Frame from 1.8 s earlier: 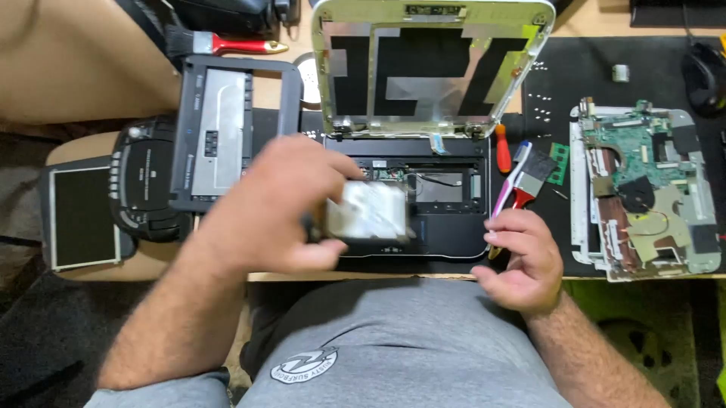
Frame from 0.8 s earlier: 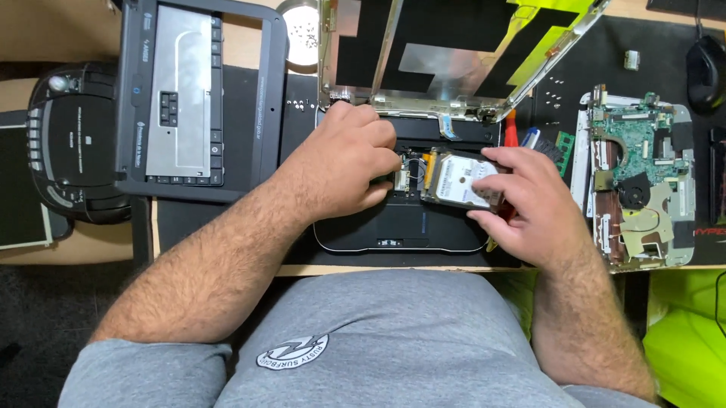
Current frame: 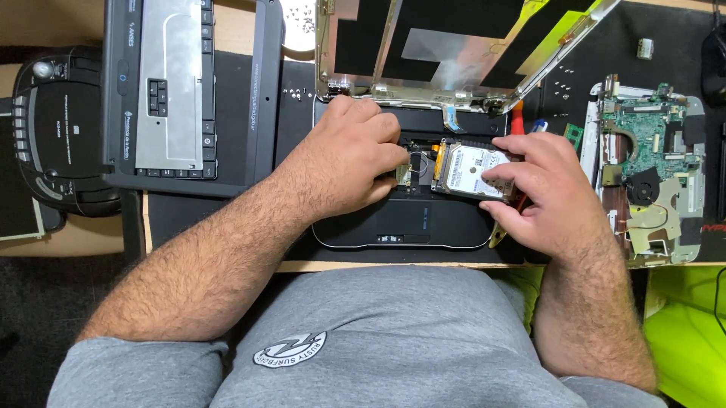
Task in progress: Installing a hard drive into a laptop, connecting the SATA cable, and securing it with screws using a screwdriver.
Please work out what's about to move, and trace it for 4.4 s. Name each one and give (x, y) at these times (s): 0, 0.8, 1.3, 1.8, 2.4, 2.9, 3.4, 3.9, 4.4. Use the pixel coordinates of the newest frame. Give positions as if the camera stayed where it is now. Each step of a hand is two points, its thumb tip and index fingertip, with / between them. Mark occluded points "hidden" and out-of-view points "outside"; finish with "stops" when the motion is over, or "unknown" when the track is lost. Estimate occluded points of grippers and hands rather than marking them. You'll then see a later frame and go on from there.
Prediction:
2.5-inch hard drive: (474, 171) (473, 173) (468, 172) (469, 171) (466, 170) (463, 169) (457, 168) (451, 167) (448, 168)
thin black connector cable: (419, 159) hidden hidden hidden (418, 170) (410, 164) (402, 157) stops
left hand: (394, 179)/(393, 166) (409, 156)/(410, 153) (410, 147)/(409, 153) (402, 141)/(413, 147) (408, 144)/(410, 149) (417, 148)/(413, 148) (377, 149)/(393, 143) (379, 152)/(389, 148) (382, 149)/(389, 148)
right hand: (485, 205)/(487, 176) (485, 206)/(486, 177) (479, 202)/(479, 176) (479, 203)/(478, 176) (469, 201)/(468, 175) (463, 200)/(462, 173) (456, 196)/(456, 171) (452, 195)/(449, 173) (477, 198)/(475, 166)

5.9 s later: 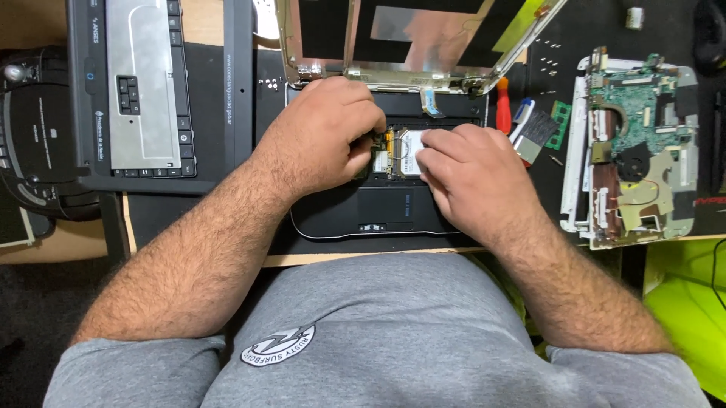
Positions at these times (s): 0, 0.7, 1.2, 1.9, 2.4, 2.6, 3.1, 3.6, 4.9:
thin black connector cable: (385, 145) (379, 143) (370, 139) (375, 137) stops
left hand: (363, 140)/(375, 131) (369, 139)/(356, 140) (361, 135)/(356, 134) (357, 127)/(352, 131) (357, 134)/(355, 131) (357, 135)/(356, 130) (358, 141)/(349, 140) stops
right hand: (423, 171)/(421, 158) (400, 139)/(402, 142) (383, 141)/(402, 146) (383, 147)/(392, 137) (399, 140)/(403, 129) (390, 143)/(394, 132) (391, 135)/(392, 138) stops

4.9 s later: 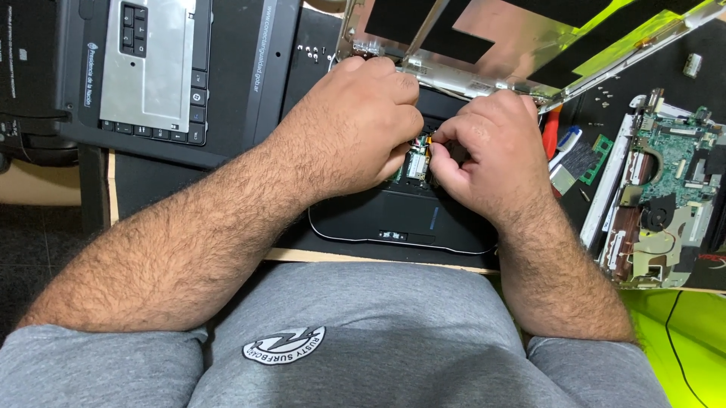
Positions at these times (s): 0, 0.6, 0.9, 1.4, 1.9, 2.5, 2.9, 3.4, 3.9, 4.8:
thin black connector cable: (422, 143) (422, 142) (422, 143) (423, 142) (425, 147) (428, 144) (432, 145) (432, 143) (440, 151) (454, 150)
left hand: (408, 140)/(395, 139) (406, 141)/(394, 138) (407, 144)/(397, 139) (412, 140)/(394, 146) (415, 145)/(403, 144) (415, 135)/(403, 147) (412, 133)/(404, 146) (407, 133)/(403, 147) (411, 136)/(401, 143) (436, 141)/(423, 143)
right hand: (441, 144)/(439, 144) (440, 142)/(439, 143) (437, 142)/(436, 142) (434, 144)/(433, 144) (430, 141)/(434, 143) (439, 144)/(433, 145) (441, 146)/(437, 148) (437, 148)/(435, 150) (520, 138)/(518, 140) (607, 206)/(598, 193)

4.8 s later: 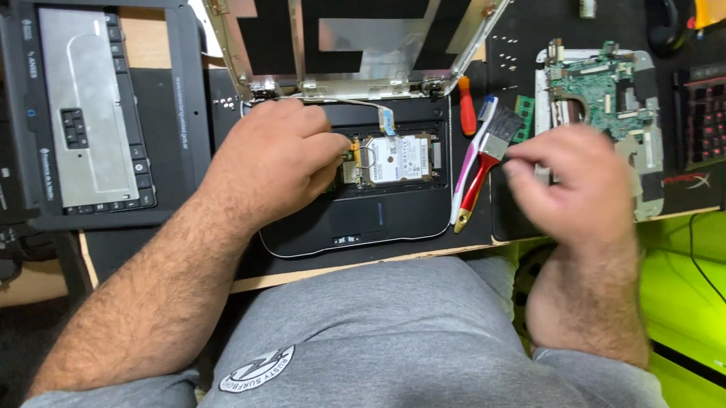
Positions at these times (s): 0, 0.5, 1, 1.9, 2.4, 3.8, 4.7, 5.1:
red-orange screwdriver: (466, 108) (466, 108) (466, 108) (452, 115) (462, 105) (458, 213) (452, 213) (452, 211)
pink and white toothbrush: (470, 161) (474, 160) (473, 162) (453, 182) stops
small red-handled paintbrush: (488, 155) (493, 154) (489, 157) (469, 200) stops
dark grey laptop screen bezel: (107, 113) (107, 113) (107, 113) (107, 113) (107, 113) (107, 113) (55, 136) (67, 121)
laptop keyboard with silver plate: (92, 114) (92, 114) (92, 114) (92, 114) (92, 114) (92, 114) (37, 104) (47, 101)
left hand: (339, 150)/(329, 154) (335, 154)/(333, 150) (336, 156)/(334, 152) (321, 129)/(319, 127) (322, 134)/(322, 130) (145, 56)/(123, 57) (173, 140)/(142, 124) (175, 124)/(141, 105)
right hand: (511, 163)/(505, 153) (460, 211)/(458, 189) (469, 215)/(463, 196) (453, 150)/(452, 106) (480, 116)/(471, 92) (470, 215)/(482, 202) (464, 208)/(476, 197) (463, 211)/(475, 196)

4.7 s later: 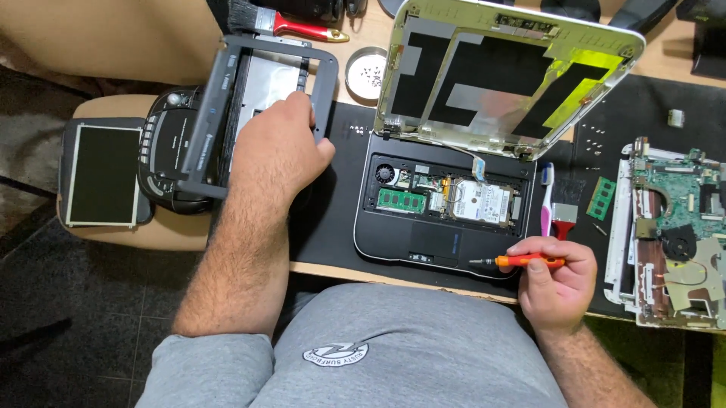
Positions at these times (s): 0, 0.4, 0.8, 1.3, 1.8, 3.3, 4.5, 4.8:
red-orange screwdriver: (521, 262) (520, 260) (524, 260) (526, 263) (523, 258) (577, 242) (540, 233) (515, 192)
round metal dish of screws: (369, 75) (369, 75) (369, 75) (369, 75) (369, 75) (360, 72) (406, 183) (413, 187)
left hand: (323, 143)/(307, 128) (324, 134)/(305, 117) (332, 132)/(319, 120) (365, 164)/(354, 169) (365, 169)/(351, 167) (351, 96)/(344, 94) (367, 208)/(371, 207) (394, 213)/(391, 206)
right hand: (535, 256)/(548, 251) (533, 259)/(548, 249) (539, 259)/(553, 249) (543, 260)/(555, 249) (540, 255)/(550, 248) (607, 242)/(625, 235) (558, 239)/(575, 224) (519, 200)/(541, 161)

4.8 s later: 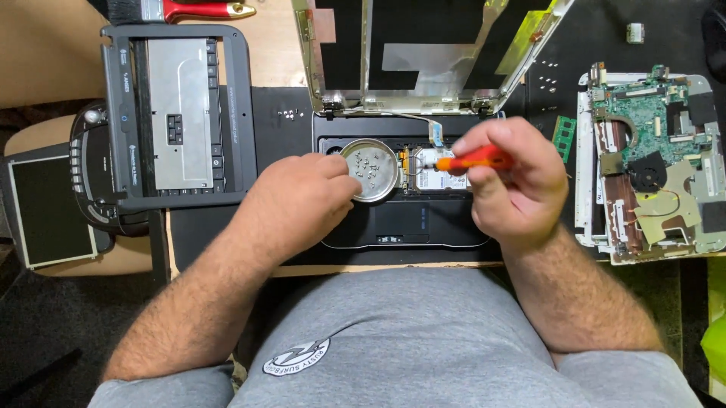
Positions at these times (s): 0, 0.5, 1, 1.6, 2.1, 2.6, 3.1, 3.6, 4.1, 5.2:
red-orange screwdriver: (471, 161) (435, 143) (409, 170) (399, 170) (413, 160) (433, 143) (434, 142) (432, 145) (433, 150) (435, 156)
left hand: (352, 203)/(346, 196) (335, 106)/(342, 88) (346, 135)/(349, 135) (352, 147)/(355, 149) (352, 160)/(368, 154) (373, 169)/(374, 170) (369, 168)/(376, 162) (372, 162)/(374, 161) (381, 168)/(373, 164) (386, 177)/(381, 152)
right hand: (473, 173)/(489, 125) (443, 148)/(451, 116) (419, 179)/(424, 154) (404, 181)/(405, 161) (420, 164)/(434, 142) (443, 139)/(465, 121) (445, 138)/(465, 121) (442, 143)/(464, 126) (442, 152)/(464, 133) (444, 167)/(465, 139)

